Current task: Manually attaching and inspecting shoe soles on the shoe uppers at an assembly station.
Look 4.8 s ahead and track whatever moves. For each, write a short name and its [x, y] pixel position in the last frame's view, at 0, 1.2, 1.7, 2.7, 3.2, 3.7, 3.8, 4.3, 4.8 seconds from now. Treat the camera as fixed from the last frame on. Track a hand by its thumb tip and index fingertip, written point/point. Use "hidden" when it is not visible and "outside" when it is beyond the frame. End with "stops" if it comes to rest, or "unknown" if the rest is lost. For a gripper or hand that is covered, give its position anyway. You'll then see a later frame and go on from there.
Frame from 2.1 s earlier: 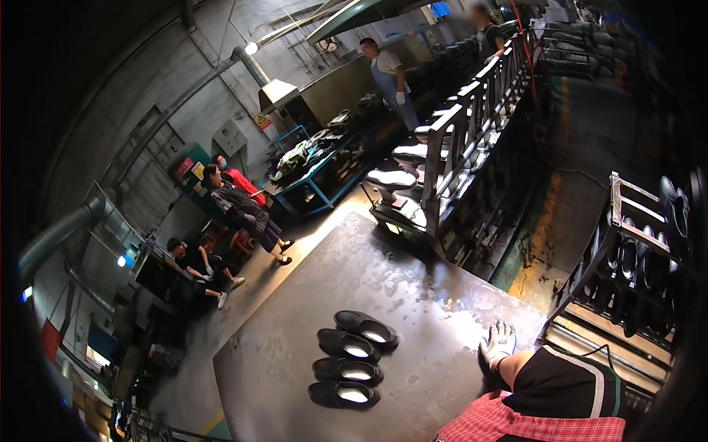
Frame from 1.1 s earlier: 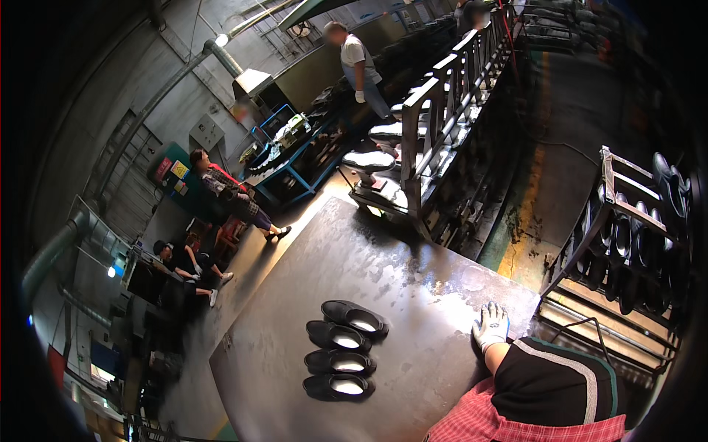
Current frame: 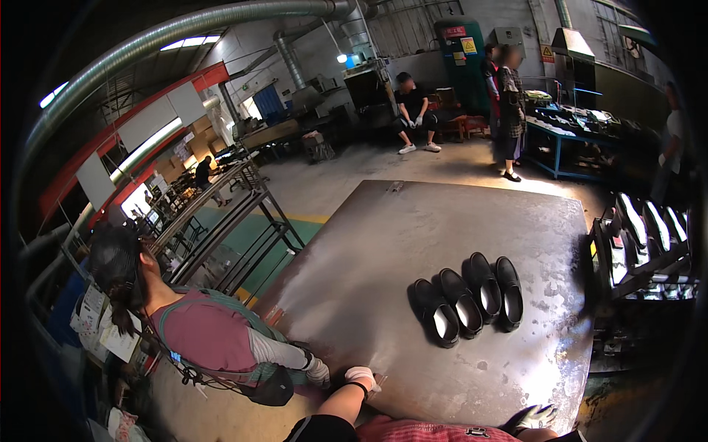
black slip-on shoe: [435, 313] [435, 313] [435, 313] [435, 313] [435, 313] [435, 313] [435, 313] [433, 312] [448, 322]

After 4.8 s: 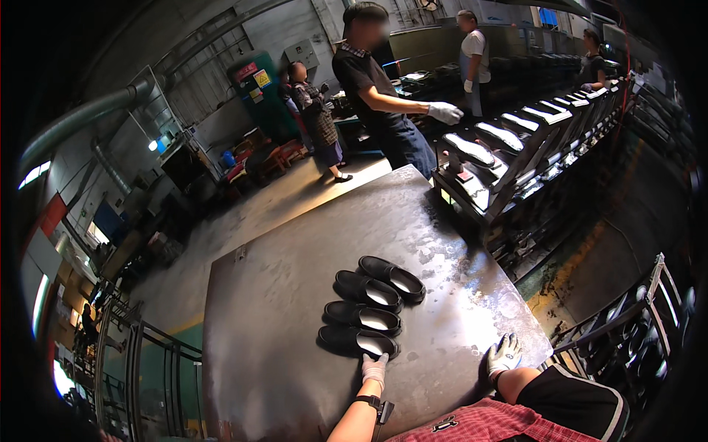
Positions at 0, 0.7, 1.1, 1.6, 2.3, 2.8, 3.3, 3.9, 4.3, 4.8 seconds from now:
left hand: [386, 354]/[368, 353] [338, 421]/[331, 423] stops

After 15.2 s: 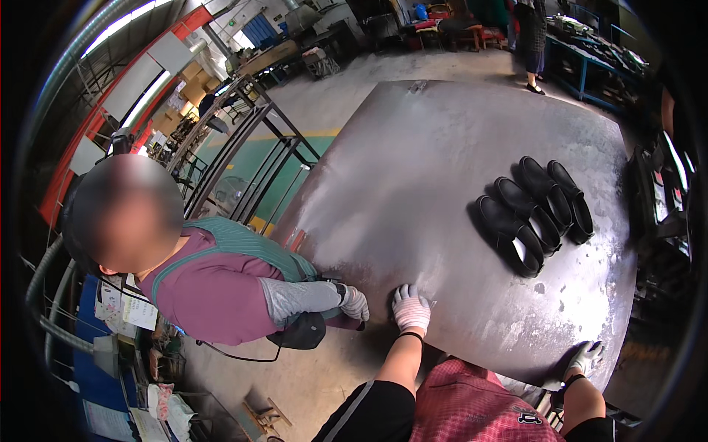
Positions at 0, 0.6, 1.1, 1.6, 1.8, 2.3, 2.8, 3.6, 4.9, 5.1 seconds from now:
left hand: [421, 297]/[413, 288] [418, 299]/[410, 292] [413, 299]/[408, 292] [432, 286]/[420, 282] [432, 282]/[419, 279] [411, 298]/[400, 298] [413, 296]/[401, 298] [414, 296]/[397, 294] [422, 295]/[405, 292] [422, 294]/[405, 291]
right hand: [591, 343]/[600, 345] [589, 344]/[598, 347] [583, 345]/[593, 348] [580, 341]/[592, 343] [578, 341]/[590, 342] [578, 339]/[589, 342] [580, 342]/[591, 345] [578, 338]/[589, 340] [578, 336]/[588, 339] unknown

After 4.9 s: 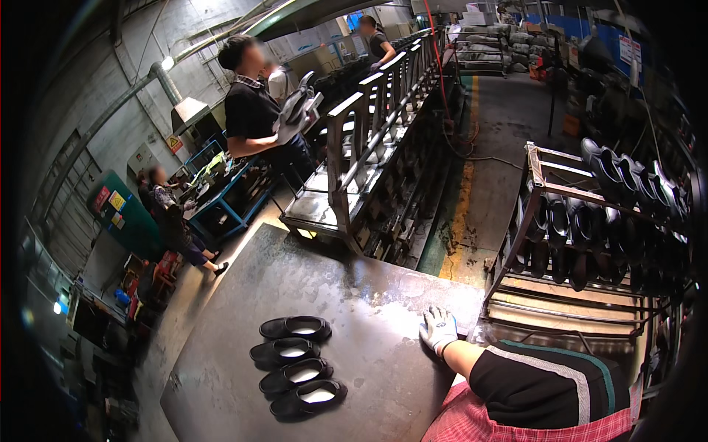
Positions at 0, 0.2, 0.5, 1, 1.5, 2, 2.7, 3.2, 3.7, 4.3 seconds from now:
black slip-on shoe: [309, 400] [309, 400] [309, 400] [309, 400] [309, 400] [309, 400] [312, 396] [319, 390] stops
black slip-on shoe: [297, 377] [297, 377] [297, 377] [297, 377] [297, 377] [297, 377] [300, 372] [305, 361] stops
black slip-on shoe: [295, 328] [295, 328] [295, 328] [295, 328] [295, 328] [294, 328] [277, 332] stops

